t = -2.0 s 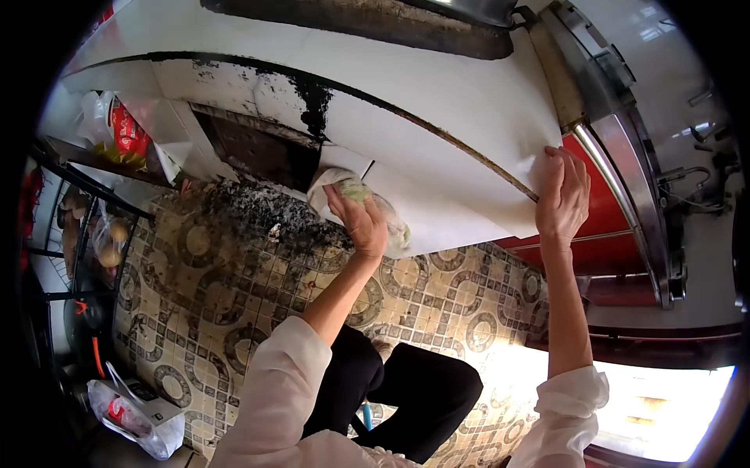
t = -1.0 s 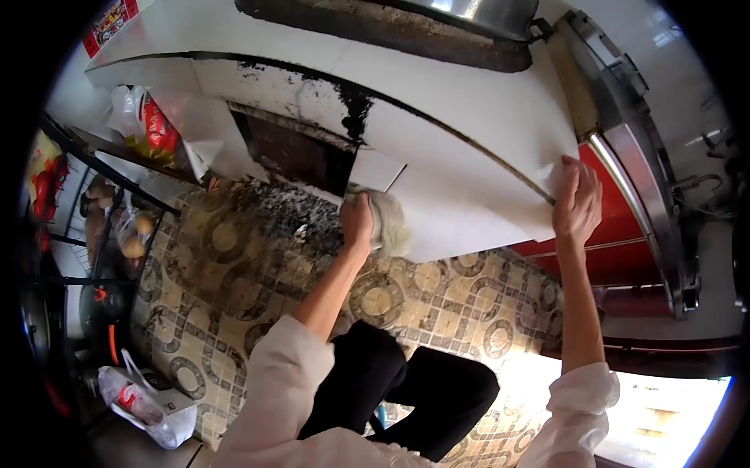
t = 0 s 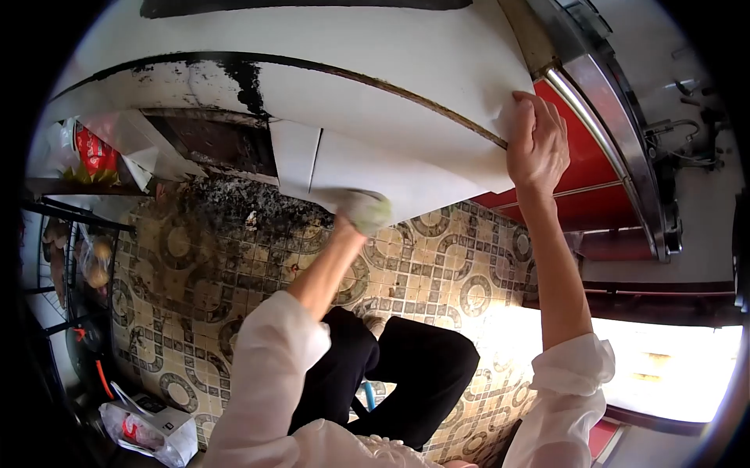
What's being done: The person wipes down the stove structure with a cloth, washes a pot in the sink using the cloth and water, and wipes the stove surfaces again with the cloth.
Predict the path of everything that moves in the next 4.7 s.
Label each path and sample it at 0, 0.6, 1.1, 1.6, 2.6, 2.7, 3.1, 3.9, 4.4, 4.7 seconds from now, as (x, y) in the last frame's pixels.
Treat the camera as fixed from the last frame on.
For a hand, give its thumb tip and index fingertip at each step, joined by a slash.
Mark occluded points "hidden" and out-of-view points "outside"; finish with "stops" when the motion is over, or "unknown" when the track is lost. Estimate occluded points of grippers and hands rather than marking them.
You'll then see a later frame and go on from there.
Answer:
green and white cloth: (367, 209) (429, 256) (390, 226) (360, 214) (398, 181) (382, 176) (303, 181) (297, 202) (290, 201) (298, 200)
left hand: (360, 190)/(374, 192) (436, 232)/(435, 235) (376, 209)/(382, 211) (344, 194)/(355, 195) (414, 190)/(393, 171) (393, 178)/(366, 158) (315, 183)/(283, 171) (282, 174)/(281, 179) (280, 172)/(277, 175) (296, 180)/(293, 185)

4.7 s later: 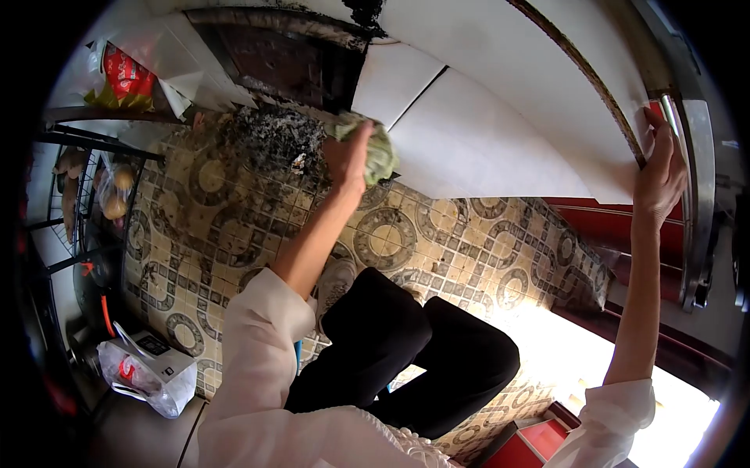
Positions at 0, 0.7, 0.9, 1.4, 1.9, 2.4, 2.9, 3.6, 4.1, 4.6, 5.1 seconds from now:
green and white cloth: (370, 150) (385, 151) (392, 147) (388, 147) (459, 124) (504, 140) (430, 144) (404, 173) (469, 239) (426, 201) (449, 257)
left hand: (374, 126)/(366, 131) (401, 136)/(389, 132) (403, 136)/(390, 133) (403, 135)/(387, 129) (472, 138)/(432, 94) (537, 170)/(523, 125) (456, 148)/(453, 135) (403, 167)/(397, 159) (477, 225)/(475, 224) (415, 184)/(416, 187) (466, 249)/(464, 244)

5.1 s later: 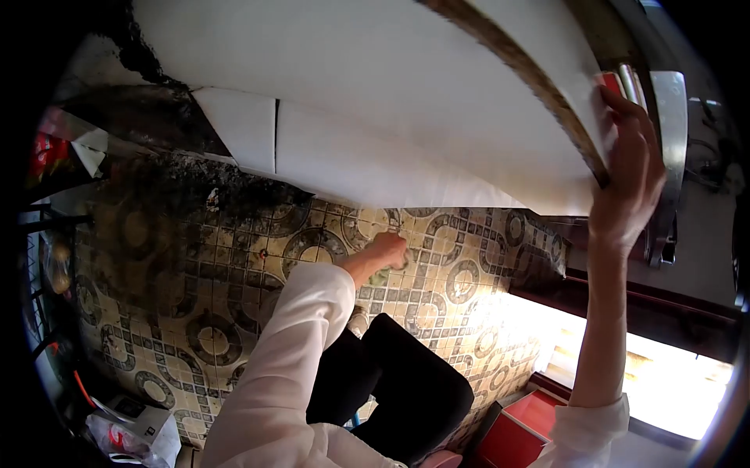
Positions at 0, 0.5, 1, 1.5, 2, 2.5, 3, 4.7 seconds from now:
green and white cloth: (382, 271) (347, 257) (411, 279) (369, 263) (411, 276) (356, 347) (356, 313) (324, 250)
left hand: (398, 261)/(396, 255) (337, 229)/(348, 235) (424, 272)/(420, 262) (378, 241)/(375, 238) (440, 250)/(435, 252) (369, 331)/(366, 338) (359, 296)/(359, 288) (387, 290)/(367, 246)
right hand: (618, 122)/(610, 96) (641, 132)/(623, 122) (646, 150)/(617, 148) (680, 181)/(660, 146) (506, 278)/(497, 262) (399, 255)/(393, 254) (361, 282)/(339, 289) (391, 223)/(360, 216)

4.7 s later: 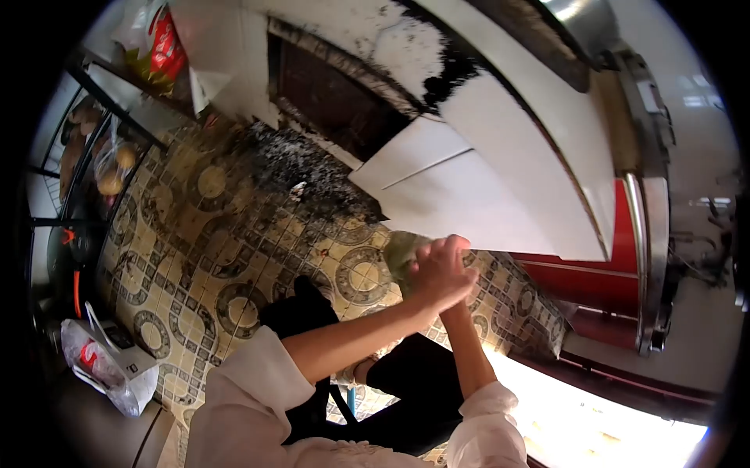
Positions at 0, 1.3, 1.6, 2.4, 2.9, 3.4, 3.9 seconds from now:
green and white cloth: (405, 257) (498, 246) (377, 189) (413, 252) (454, 273) (539, 380) (669, 379)
left hand: (473, 279)/(463, 251) (492, 250)/(507, 247) (388, 195)/(370, 175) (418, 235)/(409, 232) (456, 261)/(459, 262) (542, 384)/(532, 381) (685, 365)/(679, 360)
right hand: (460, 252)/(441, 240) (581, 273)/(594, 267) (553, 233)/(589, 249) (534, 264)/(558, 264) (520, 308)/(517, 306) (535, 421)/(516, 410) (658, 395)/(659, 387)

